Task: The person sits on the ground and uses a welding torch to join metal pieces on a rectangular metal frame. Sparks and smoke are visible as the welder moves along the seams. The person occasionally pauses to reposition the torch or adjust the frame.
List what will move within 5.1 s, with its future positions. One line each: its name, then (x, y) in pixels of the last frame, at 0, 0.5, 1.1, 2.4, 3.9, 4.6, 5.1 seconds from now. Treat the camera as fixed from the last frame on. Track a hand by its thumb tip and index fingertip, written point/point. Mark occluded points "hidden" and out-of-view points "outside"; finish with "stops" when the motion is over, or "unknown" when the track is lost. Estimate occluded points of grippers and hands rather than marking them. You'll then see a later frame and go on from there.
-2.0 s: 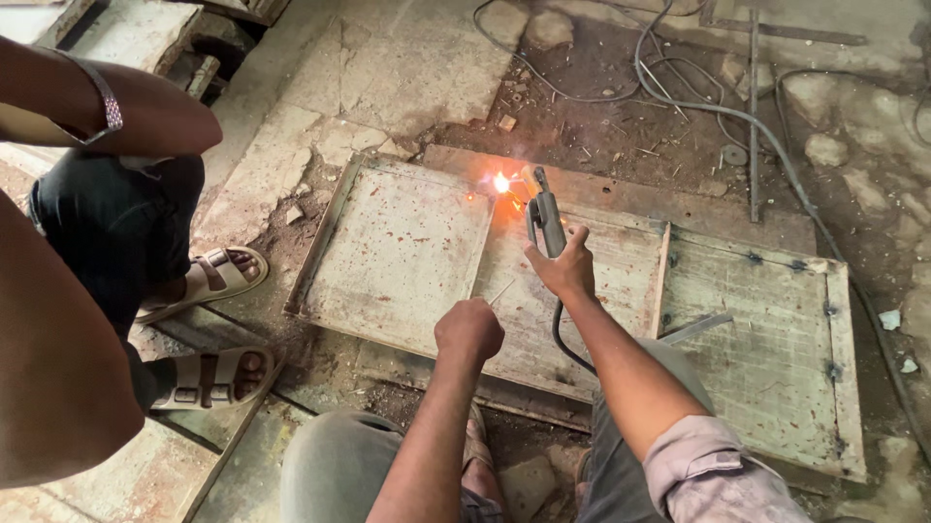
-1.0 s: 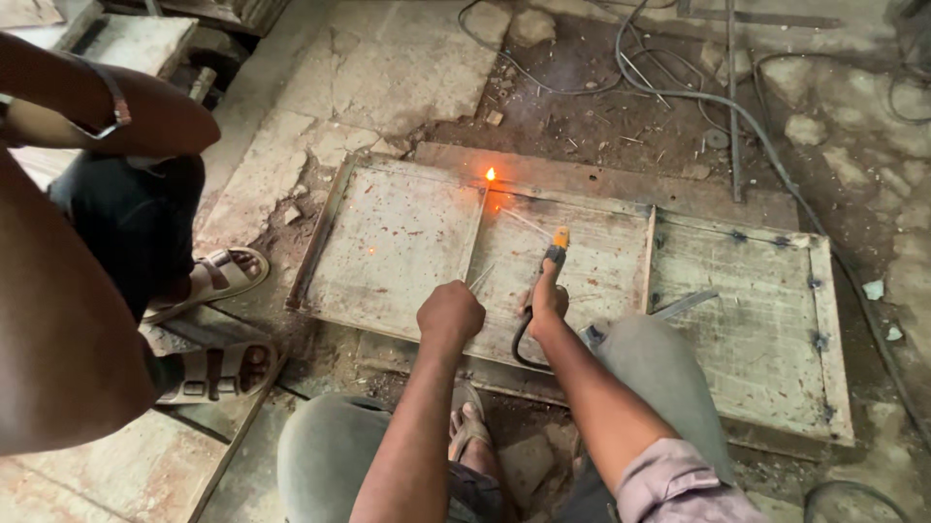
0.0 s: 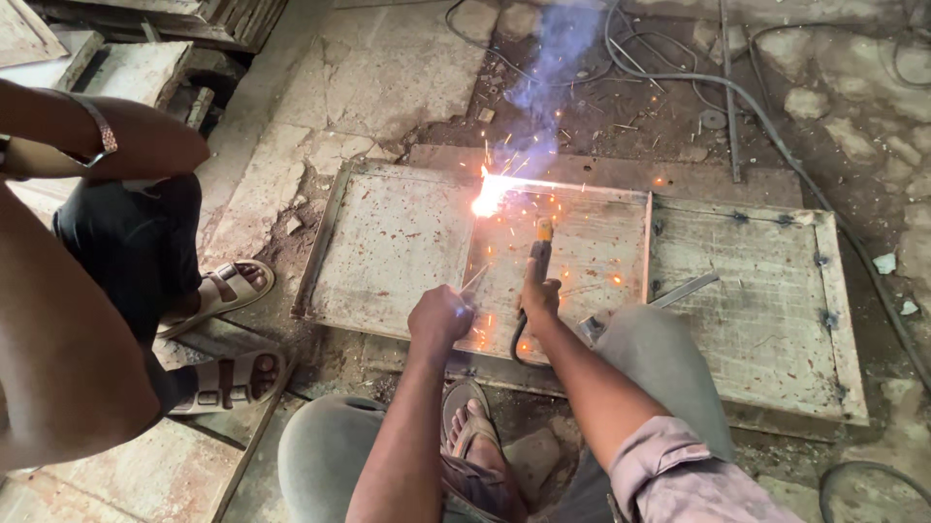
welding torch with orange tip: (540, 257) (542, 261) (541, 256) (537, 255) (522, 251) (528, 254) (530, 308)
thin spare welding rod: (471, 282) (474, 282) (474, 281) (474, 282) (469, 282) (421, 283) (385, 283)
left hand: (472, 302)/(459, 307) (475, 309)/(459, 308) (476, 303)/(458, 306) (470, 305)/(458, 305) (474, 310)/(459, 308) (396, 285)/(360, 280) (509, 311)/(506, 334)
right hand: (527, 255)/(539, 282) (537, 256)/(539, 282) (528, 254)/(543, 278) (526, 260)/(535, 275) (500, 275)/(543, 272) (509, 263)/(562, 267) (507, 314)/(514, 338)

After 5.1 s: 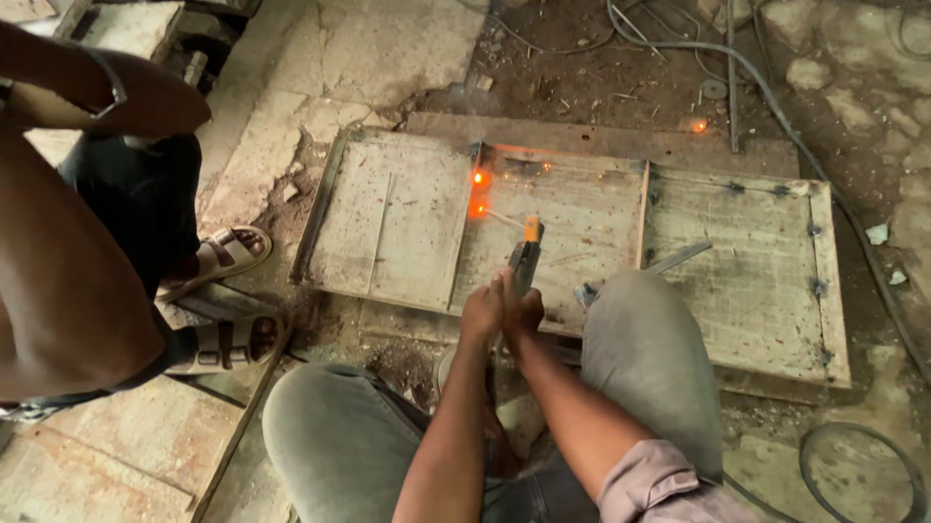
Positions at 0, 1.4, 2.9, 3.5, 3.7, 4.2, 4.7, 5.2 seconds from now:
welding torch with orange tip: (524, 261) (516, 272) (514, 272) (513, 273) (511, 276) (520, 327) (507, 333) (506, 341)
left hand: (502, 262)/(500, 287) (521, 285)/(506, 296) (516, 285)/(502, 286) (518, 285)/(509, 287) (512, 289)/(498, 289) (518, 320)/(506, 349) (507, 326)/(495, 344) (505, 332)/(492, 352)
right hand: (501, 267)/(507, 293) (483, 293)/(534, 283) (481, 290)/(529, 282) (481, 293)/(531, 284) (473, 301)/(510, 277) (528, 329)/(528, 335) (506, 342)/(515, 351) (501, 348)/(514, 358)

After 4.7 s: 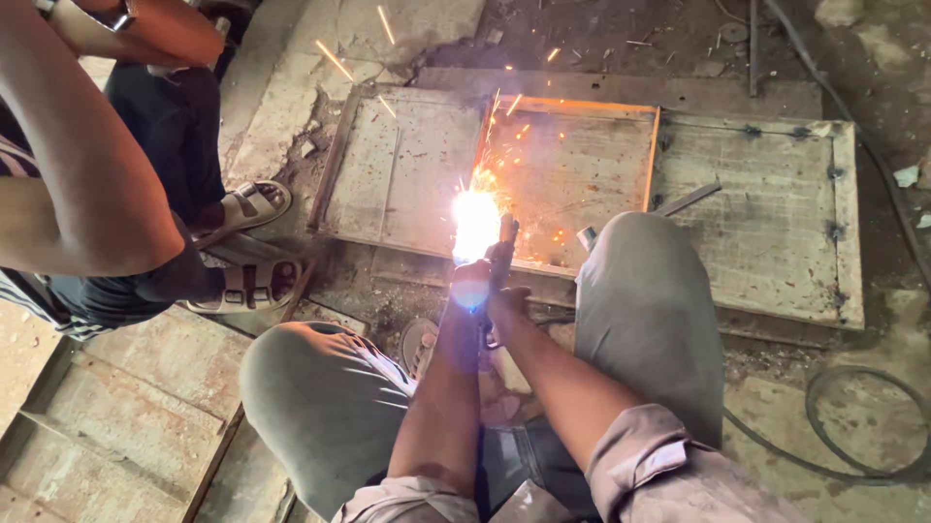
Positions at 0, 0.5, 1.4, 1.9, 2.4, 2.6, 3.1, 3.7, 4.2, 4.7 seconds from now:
left hand: (499, 242)/(490, 265) (497, 248)/(486, 272) (495, 249)/(488, 264) (498, 271)/(489, 264) (498, 270)/(488, 276) (506, 258)/(499, 273) (503, 260)/(482, 280) (492, 262)/(473, 280) stops
right hand: (501, 263)/(511, 276) (496, 270)/(511, 284) (482, 269)/(504, 284) (469, 277)/(496, 293) (470, 278)/(499, 293) (468, 279)/(499, 293) (464, 283)/(500, 292) stops

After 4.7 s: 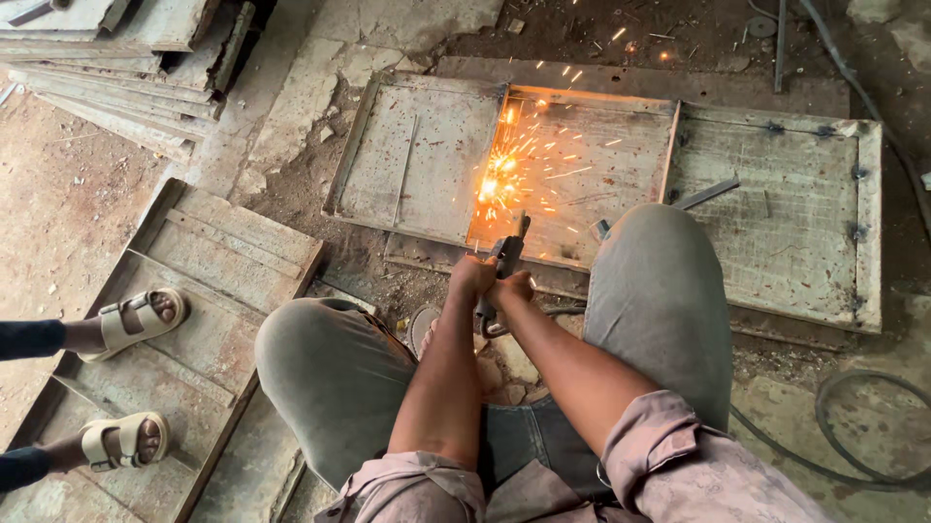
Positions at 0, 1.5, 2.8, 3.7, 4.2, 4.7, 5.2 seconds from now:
welding torch with orange tip: (509, 251) (505, 251) (497, 248) (499, 247) (497, 250) (499, 235) (480, 210)
left hand: (507, 250)/(486, 266) (509, 249)/(492, 265) (491, 250)/(477, 264) (495, 246)/(483, 262) (492, 254)/(480, 272) (496, 237)/(488, 257) (471, 223)/(471, 233)
right hand: (477, 272)/(514, 276) (473, 270)/(505, 277) (475, 274)/(501, 279) (477, 277)/(499, 284) (475, 280)/(495, 287) (482, 250)/(497, 262) (462, 241)/(473, 252)

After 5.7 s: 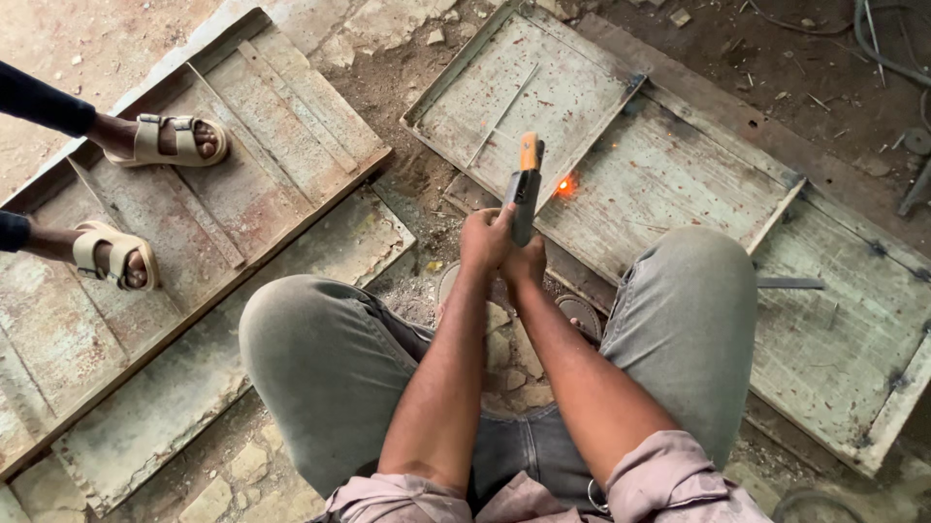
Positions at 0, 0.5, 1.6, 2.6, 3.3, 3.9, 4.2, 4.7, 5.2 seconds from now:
welding torch with orange tip: (524, 193) (515, 56) (456, 89) (456, 90) (470, 91) (459, 87) stops
left hand: (512, 205)/(507, 213) (509, 72)/(521, 86) (455, 89)/(446, 100) (444, 99)/(449, 104) (455, 84)/(460, 88) (447, 89)/(456, 94) (445, 93)/(455, 101) (449, 96)/(454, 107) (451, 99)/(456, 107)
right hand: (494, 229)/(512, 239) (510, 111)/(550, 93) (459, 125)/(494, 96) (457, 124)/(491, 100) (473, 118)/(506, 120) (458, 123)/(499, 107) stops

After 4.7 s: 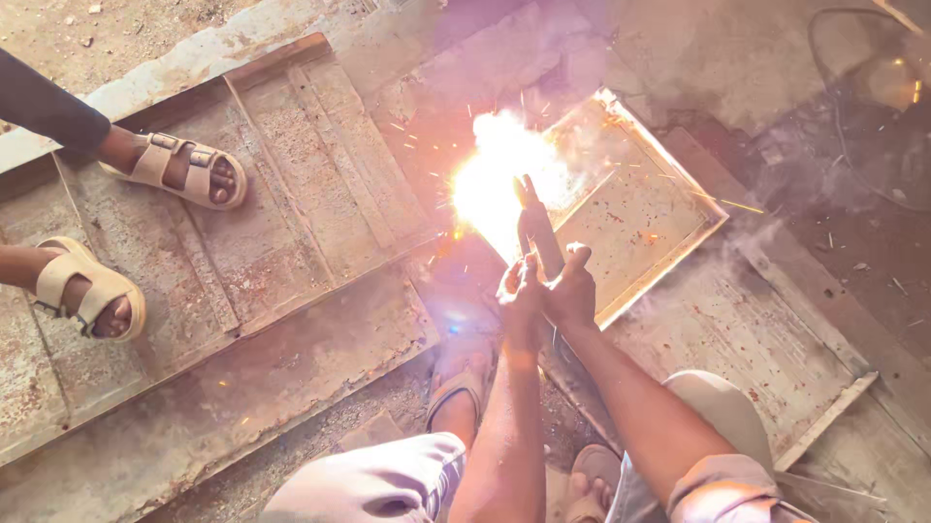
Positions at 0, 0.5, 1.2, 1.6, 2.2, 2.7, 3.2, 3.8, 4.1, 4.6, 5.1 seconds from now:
welding torch with orange tip: (538, 232) (535, 230) (537, 228) (535, 231) (535, 229) (532, 230) (595, 172) (584, 188) (581, 195) stops
left hand: (529, 249)/(527, 251) (530, 253)/(530, 252) (530, 244)/(534, 243) (532, 247)/(535, 246) (533, 246)/(532, 241) (533, 246)/(530, 240) (555, 248)/(555, 245) (566, 246)/(570, 243) (559, 248)/(560, 244) (549, 254)/(551, 250) (549, 252)/(551, 249)
right hand: (524, 264)/(572, 250) (526, 263)/(573, 249) (526, 263)/(562, 256) (527, 265)/(561, 257) (526, 263)/(560, 256) (527, 266)/(557, 261) (568, 196)/(616, 194) (561, 205)/(601, 214) (559, 205)/(582, 225) (556, 208)/(583, 223) (552, 208)/(592, 222)

